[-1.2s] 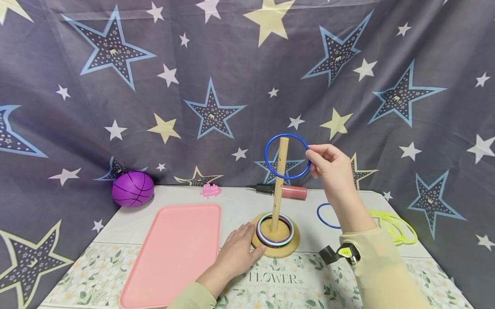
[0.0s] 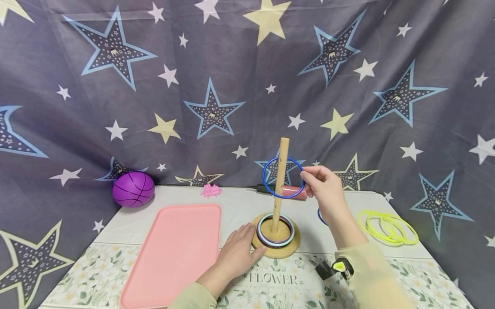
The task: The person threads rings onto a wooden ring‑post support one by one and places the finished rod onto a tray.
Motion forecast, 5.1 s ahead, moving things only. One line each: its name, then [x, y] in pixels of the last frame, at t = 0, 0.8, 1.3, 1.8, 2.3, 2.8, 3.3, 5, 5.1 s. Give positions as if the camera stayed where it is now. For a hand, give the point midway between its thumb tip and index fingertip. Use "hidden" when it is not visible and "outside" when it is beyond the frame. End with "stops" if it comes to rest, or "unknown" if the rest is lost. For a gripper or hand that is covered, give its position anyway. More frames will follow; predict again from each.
blue plastic ring: [284, 178] [279, 199] [279, 209] [278, 219] [277, 226] stops
right hand: [295, 171] [289, 193] [289, 203] [287, 211] [284, 216] [284, 218] [285, 219] [335, 207] [338, 209]

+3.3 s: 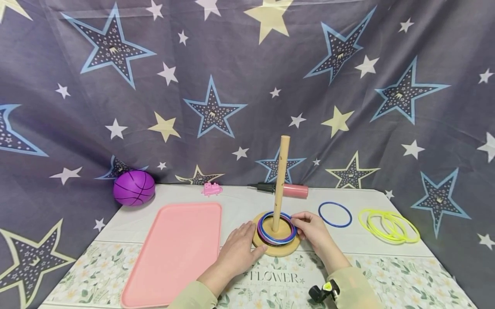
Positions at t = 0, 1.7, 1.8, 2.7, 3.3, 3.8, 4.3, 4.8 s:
blue plastic ring: [335, 215] [335, 215] [335, 215] [334, 214] [328, 222] [329, 230] [327, 217] [328, 199]
right hand: [285, 218] [336, 206] [338, 208] [343, 219] [338, 223] [335, 222] [334, 206] [336, 192]

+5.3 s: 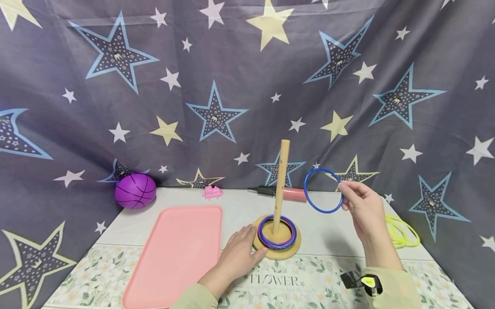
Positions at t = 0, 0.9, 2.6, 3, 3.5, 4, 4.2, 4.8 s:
blue plastic ring: [324, 191] [303, 161] [285, 182] [286, 192] [284, 208] [281, 221] [280, 225] [279, 228]
right hand: [332, 184] [314, 153] [295, 176] [295, 186] [292, 200] [288, 211] [287, 214] [287, 218]

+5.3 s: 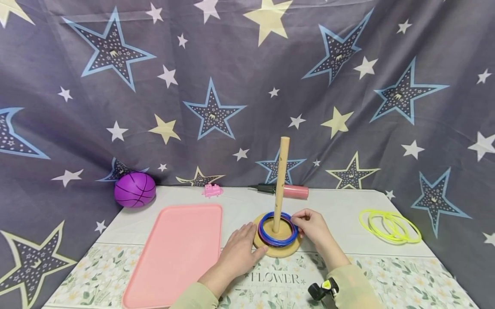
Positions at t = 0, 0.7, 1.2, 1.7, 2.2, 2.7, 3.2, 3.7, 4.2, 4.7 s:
neon yellow plastic ring: [401, 229] [401, 229] [401, 229] [401, 229] [403, 228] [389, 225] [377, 219] [360, 217] [334, 216] [322, 205]
neon yellow plastic ring: [377, 221] [377, 221] [377, 221] [377, 221] [377, 221] [377, 221] [377, 221] [366, 229] [363, 230] [363, 230]
right hand: [286, 218] [307, 208] [350, 205] [376, 216] [381, 222] [374, 224] [366, 219] [345, 214] [336, 205] [330, 192]

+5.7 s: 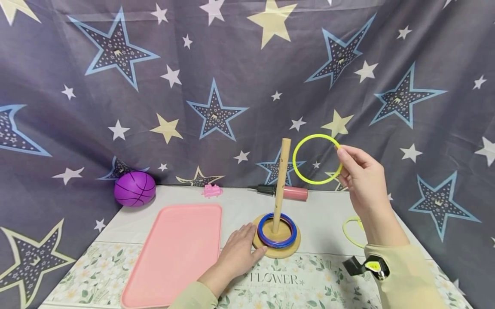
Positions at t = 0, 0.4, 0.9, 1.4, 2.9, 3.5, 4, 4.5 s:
neon yellow plastic ring: [318, 159] [305, 149] [294, 150] [289, 167] [279, 225] stops
right hand: [330, 150] [318, 139] [306, 141] [299, 156] [286, 211] [285, 217] [287, 216] [300, 210]

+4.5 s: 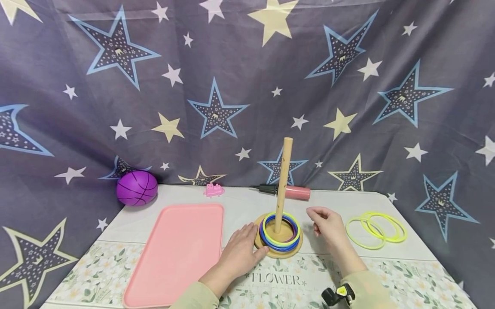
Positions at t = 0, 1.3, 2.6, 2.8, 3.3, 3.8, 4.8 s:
neon yellow plastic ring: [365, 233] [365, 233] [365, 233] [365, 233] [364, 233] [361, 231] [349, 190]
right hand: [302, 210] [359, 221] [381, 233] [380, 233] [380, 233] [375, 225] [361, 185]

